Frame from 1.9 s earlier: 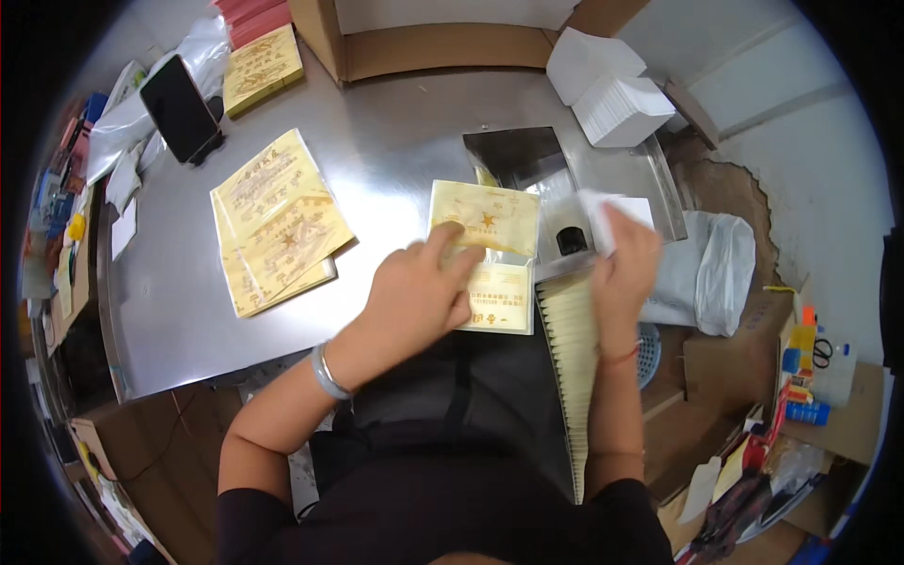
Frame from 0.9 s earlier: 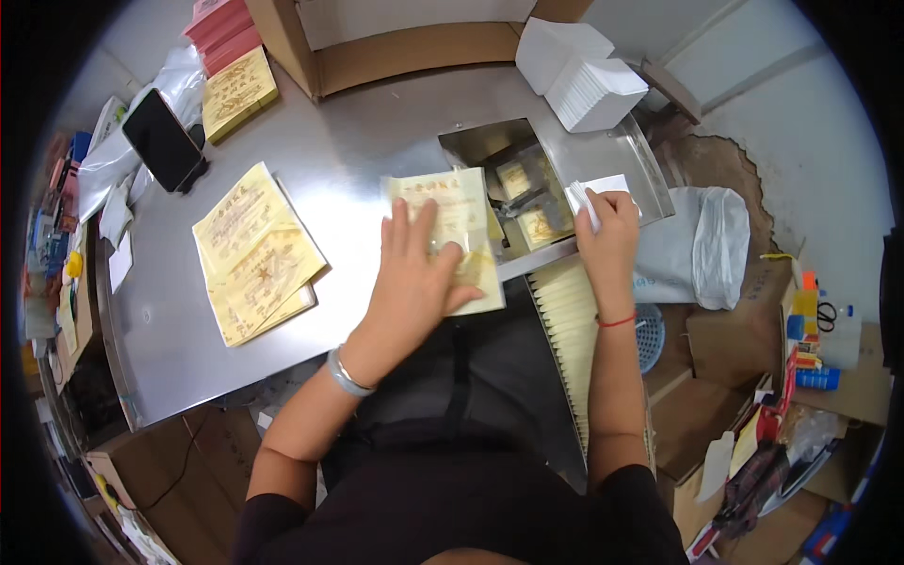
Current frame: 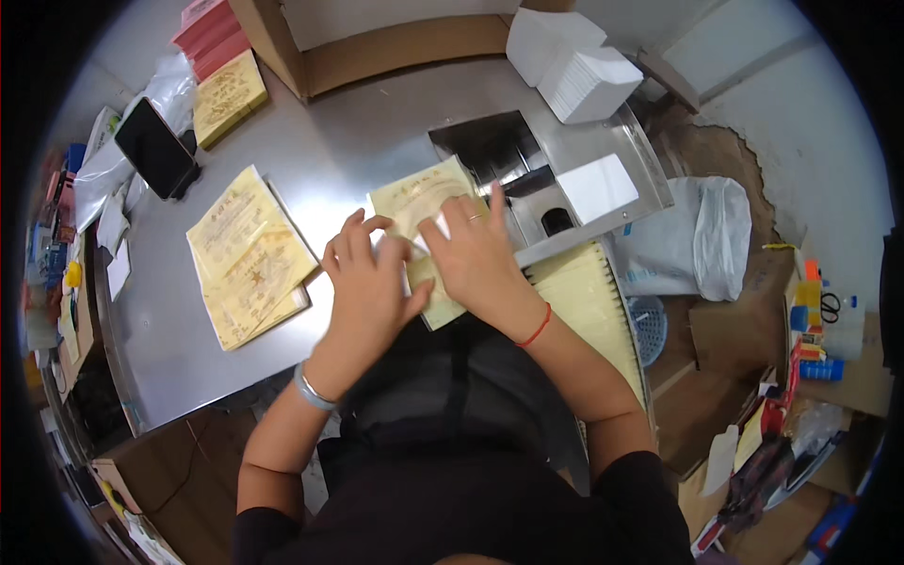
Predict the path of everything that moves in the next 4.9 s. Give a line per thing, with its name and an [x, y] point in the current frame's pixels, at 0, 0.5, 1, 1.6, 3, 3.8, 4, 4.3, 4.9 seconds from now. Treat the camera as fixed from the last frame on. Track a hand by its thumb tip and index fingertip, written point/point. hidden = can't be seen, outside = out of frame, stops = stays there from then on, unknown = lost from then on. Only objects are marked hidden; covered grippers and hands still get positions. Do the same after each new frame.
yellow printed plastic sleeve: [435, 243] [434, 232] [458, 237] [479, 169] hidden hidden hidden hidden hidden
yellow printed plastic sleeve: [250, 254] [250, 254] [250, 254] [250, 254] [408, 237] [436, 240] [427, 234] [468, 249] [479, 177]
stack of white napkins: [590, 83] [576, 98] [600, 169] stops
folded white napkin: hidden hidden hidden hidden [615, 145] [443, 238] hidden hidden hidden
folded white napkin: hidden hidden hidden hidden hidden hidden [605, 144] [598, 169] hidden
left hand: [415, 286]/[412, 251] [459, 262]/[441, 215] [427, 276]/[440, 221] [459, 288]/[475, 216] [409, 264]/[390, 246] [434, 290]/[439, 247] [458, 252]/[443, 207] [446, 293]/[448, 247] [334, 295]/[314, 232]
right hand: [439, 249]/[431, 233] [574, 77]/[582, 80] [464, 270]/[448, 240] [478, 192]/[486, 189] [613, 153]/[611, 142] [605, 152]/[608, 139] [603, 159]/[602, 147] [595, 198]/[587, 162] [489, 209]/[497, 225]

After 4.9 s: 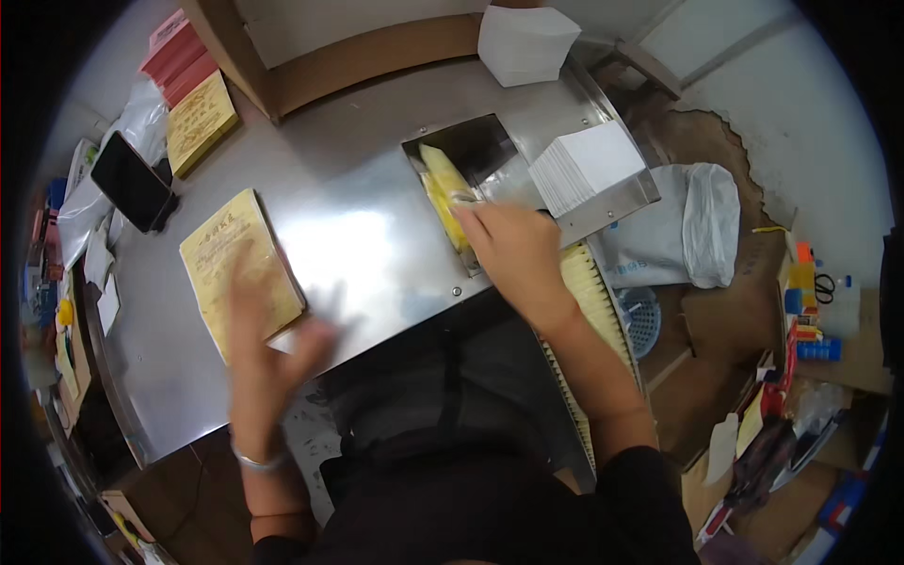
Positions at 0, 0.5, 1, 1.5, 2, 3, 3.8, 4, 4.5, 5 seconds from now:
yellow printed plastic sleeve: [240, 271] [240, 271] [240, 271] [253, 259] [418, 258] [440, 253] [499, 196] [499, 196] hidden hidden
yellow printed plastic sleeve: hidden hidden hidden hidden [246, 274] [246, 274] [248, 263] [406, 258] [408, 266] [420, 264]
folded white napkin: hidden hidden hidden [577, 159] [423, 273] hidden hidden hidden hidden hidden
folded white napkin: hidden hidden hidden hidden hidden hidden [570, 165] [586, 168] [408, 277] hidden
left hand: [315, 327]/[288, 266] [249, 274]/[231, 243] [250, 273]/[223, 237] [263, 277]/[248, 273] [394, 304]/[385, 267] [406, 278]/[422, 231] [262, 286]/[238, 275] [399, 283]/[378, 268] [423, 302]/[417, 274] [445, 283]/[419, 236]
right hand: [464, 221]/[473, 236] [492, 278]/[493, 280] [549, 319]/[555, 319] [567, 163]/[569, 154] [436, 283]/[410, 262] [450, 289]/[433, 267] [572, 183]/[570, 169] [586, 185]/[582, 153] [448, 256]/[415, 240] [571, 187]/[570, 170]

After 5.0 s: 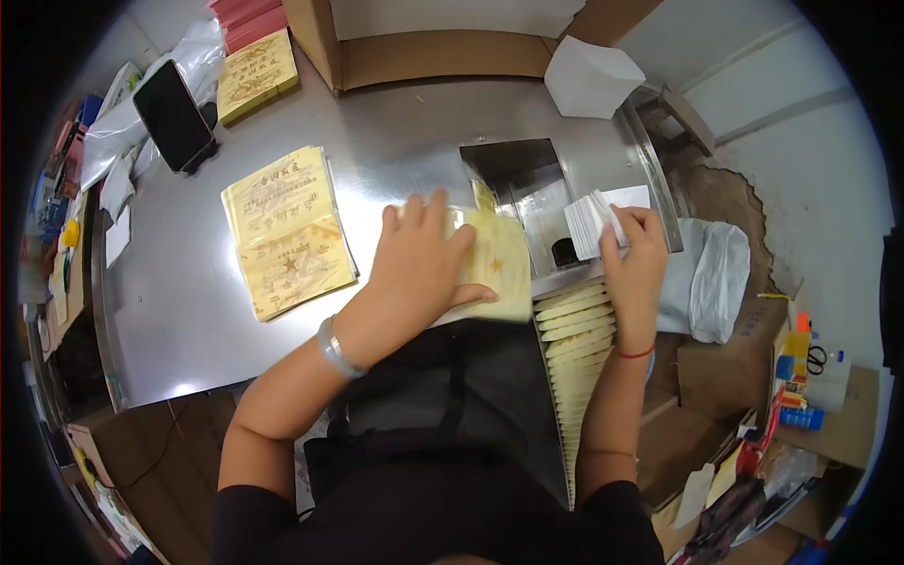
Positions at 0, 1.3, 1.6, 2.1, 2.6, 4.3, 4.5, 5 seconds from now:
yellow printed plastic sleeve: [288, 232] [469, 269] [458, 256] [435, 289] [476, 270] hidden hidden hidden
yellow printed plastic sleeve: hidden [287, 233] [287, 233] [287, 233] [287, 233] [461, 263] [453, 259] [470, 253]
folded white napkin: hidden [559, 244] [444, 269] hidden hidden hidden hidden hidden
left hand: [479, 290]/[465, 239] [448, 306]/[450, 258] [443, 310]/[449, 280] [465, 323]/[429, 269] [473, 305]/[445, 261] [436, 302]/[436, 261] [439, 296]/[449, 268] [470, 306]/[461, 256]
right hand: [614, 227]/[617, 211] [552, 278]/[540, 248] [485, 265]/[469, 239] [612, 233]/[615, 212] [627, 238]/[629, 207] [474, 279]/[458, 255] [536, 251]/[525, 227] [620, 240]/[620, 213]

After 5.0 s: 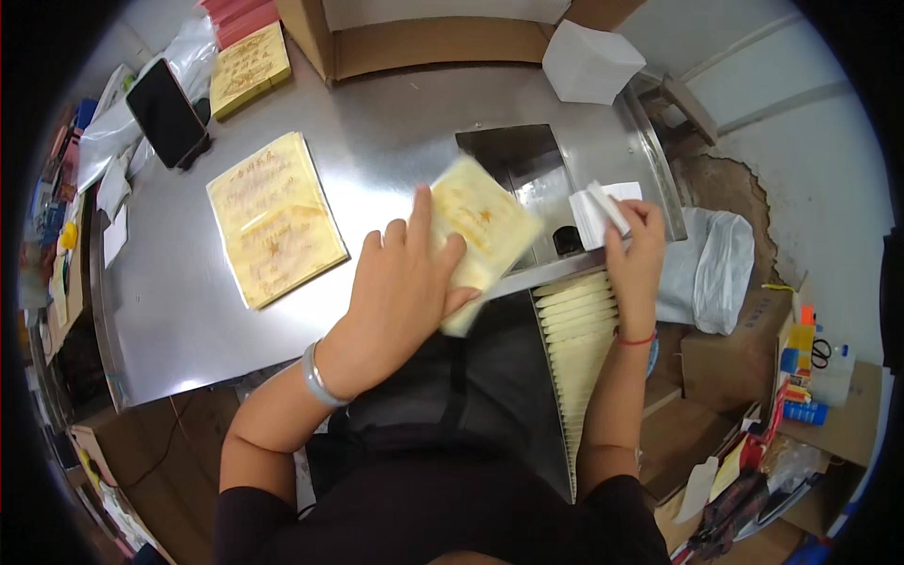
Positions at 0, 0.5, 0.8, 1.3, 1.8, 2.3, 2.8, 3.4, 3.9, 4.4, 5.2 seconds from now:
yellow printed plastic sleeve: [463, 243] [491, 181] [538, 212] [538, 212] hidden hidden hidden hidden hidden hidden hidden
yellow printed plastic sleeve: [275, 219] [275, 219] [258, 215] [450, 256] [439, 238] [470, 251] [537, 211] hidden hidden hidden hidden
yellow printed plastic sleeve: hidden hidden hidden [275, 223] [275, 223] [275, 223] [265, 219] [453, 253] [454, 243] [455, 248] [548, 219]
stack of white napkins: [590, 62] [590, 62] [590, 62] [590, 62] [590, 62] [590, 62] [590, 62] [590, 62] [580, 64] [629, 176] [629, 176]
folded white napkin: hidden hidden [597, 202] [439, 294] hidden hidden hidden hidden hidden hidden hidden
folded white napkin: hidden hidden hidden hidden [599, 207] [492, 245] hidden hidden hidden hidden hidden
folded white napkin: hidden hidden hidden hidden hidden hidden [607, 213] [437, 290] hidden hidden hidden
left hand: [464, 297]/[454, 246] [472, 294]/[488, 245] [269, 235]/[249, 221] [420, 304]/[421, 254] [481, 265]/[463, 215] [449, 277]/[486, 224] [270, 242]/[251, 227] [421, 291]/[415, 248] [445, 286]/[435, 246] [465, 290]/[445, 248] [330, 280]/[327, 219]
right hand: [618, 227]/[617, 199] [506, 209]/[510, 214] [585, 206]/[592, 195] [462, 302]/[434, 277] [581, 217]/[589, 199] [482, 260]/[468, 238] [583, 211]/[593, 195] [450, 292]/[429, 267] [580, 35]/[587, 38] [644, 169]/[641, 144] [624, 179]/[630, 159]

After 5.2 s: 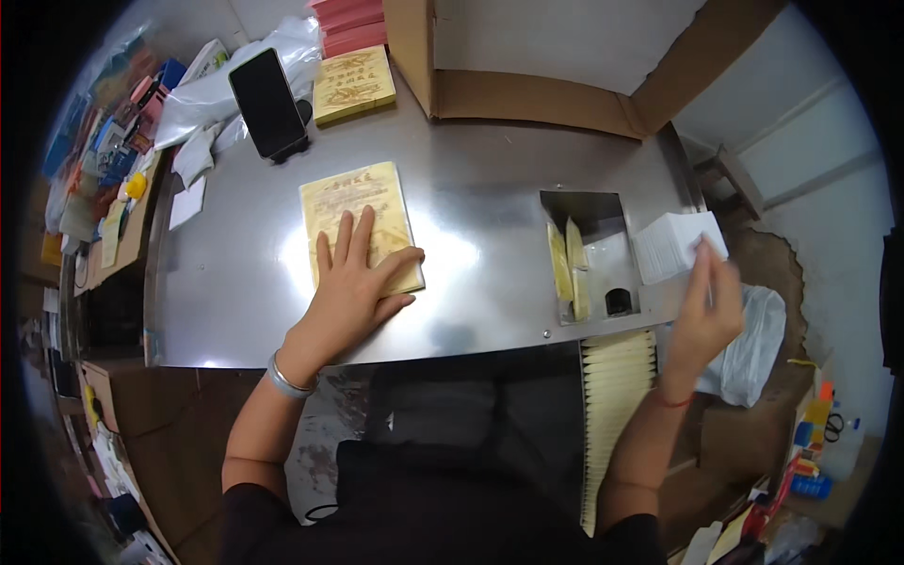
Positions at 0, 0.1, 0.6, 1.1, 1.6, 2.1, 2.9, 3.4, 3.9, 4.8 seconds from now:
yellow printed plastic sleeve: [360, 230] [360, 230] [516, 291] [530, 296] [515, 283] [542, 294] [600, 261] [600, 261] hidden hidden
yellow printed plastic sleeve: hidden hidden [366, 235] [366, 235] [366, 235] [366, 235] [366, 235] [516, 293] [532, 293] [529, 281]
folded white napkin: hidden hidden [683, 247] [510, 293] hidden hidden hidden hidden hidden hidden
folded white napkin: hidden hidden hidden hidden [678, 239] [515, 333] hidden hidden hidden hidden
folded white napkin: hidden hidden hidden hidden hidden hidden hidden [673, 261] [524, 298] hidden
left hand: [408, 300]/[417, 245] [399, 293]/[402, 236] [493, 321]/[487, 294] [504, 333]/[505, 302] [539, 315]/[539, 269] [492, 318]/[521, 279] [372, 268]/[377, 223] [496, 325]/[483, 298] [505, 333]/[503, 301] [537, 314]/[530, 273]
right hand: [677, 251]/[684, 234] [683, 242]/[688, 229] [684, 252]/[686, 234] [538, 309]/[529, 285] [671, 254]/[673, 242] [542, 343]/[527, 315] [662, 258]/[669, 246] [667, 273]/[671, 250] [528, 307]/[518, 280] [658, 270]/[662, 257]

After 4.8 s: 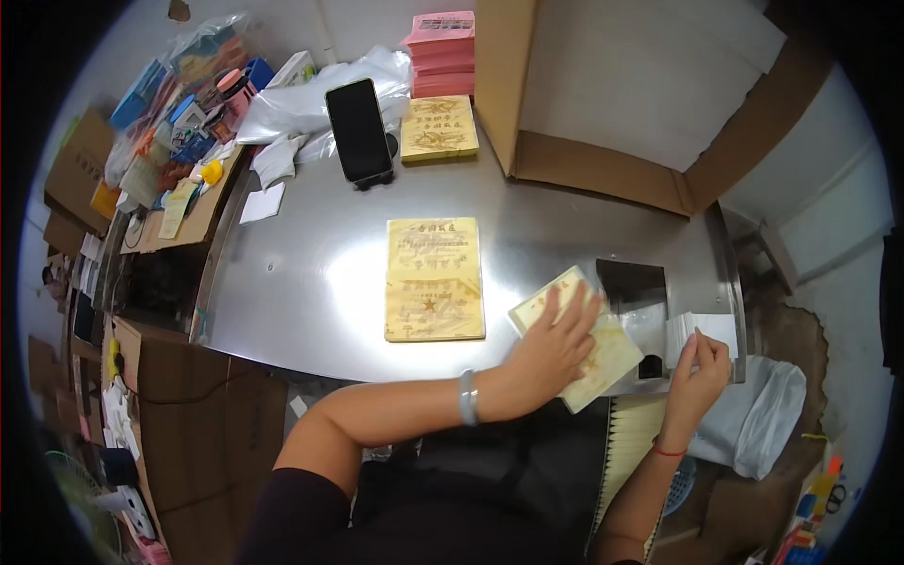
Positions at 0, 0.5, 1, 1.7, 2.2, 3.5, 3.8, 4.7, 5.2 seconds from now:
yellow printed plastic sleeve: [576, 339] [595, 371] [621, 330] [636, 341] [646, 348] hidden hidden hidden hidden
yellow printed plastic sleeve: [434, 278] [434, 278] [434, 278] [434, 278] [447, 272] [567, 336] [580, 342] hidden hidden
yellow printed plastic sleeve: hidden hidden hidden hidden hidden [439, 277] [439, 277] [439, 277] [456, 261]
folded white napkin: [701, 333] [669, 366] hidden hidden hidden hidden hidden hidden hidden
left hand: [578, 370]/[579, 332] [559, 392]/[578, 358] [325, 482]/[370, 487] [465, 311]/[443, 262] [459, 306]/[439, 282] [574, 372]/[581, 328] [583, 383]/[581, 339] [475, 300]/[465, 252] [494, 280]/[475, 257]
right hand: [691, 343]/[697, 331] [657, 388]/[658, 355] [621, 340]/[620, 346] [699, 341]/[719, 319] [702, 333]/[707, 329] [694, 334]/[701, 327] [704, 342]/[713, 336] [687, 319]/[695, 323] [698, 329]/[703, 335]

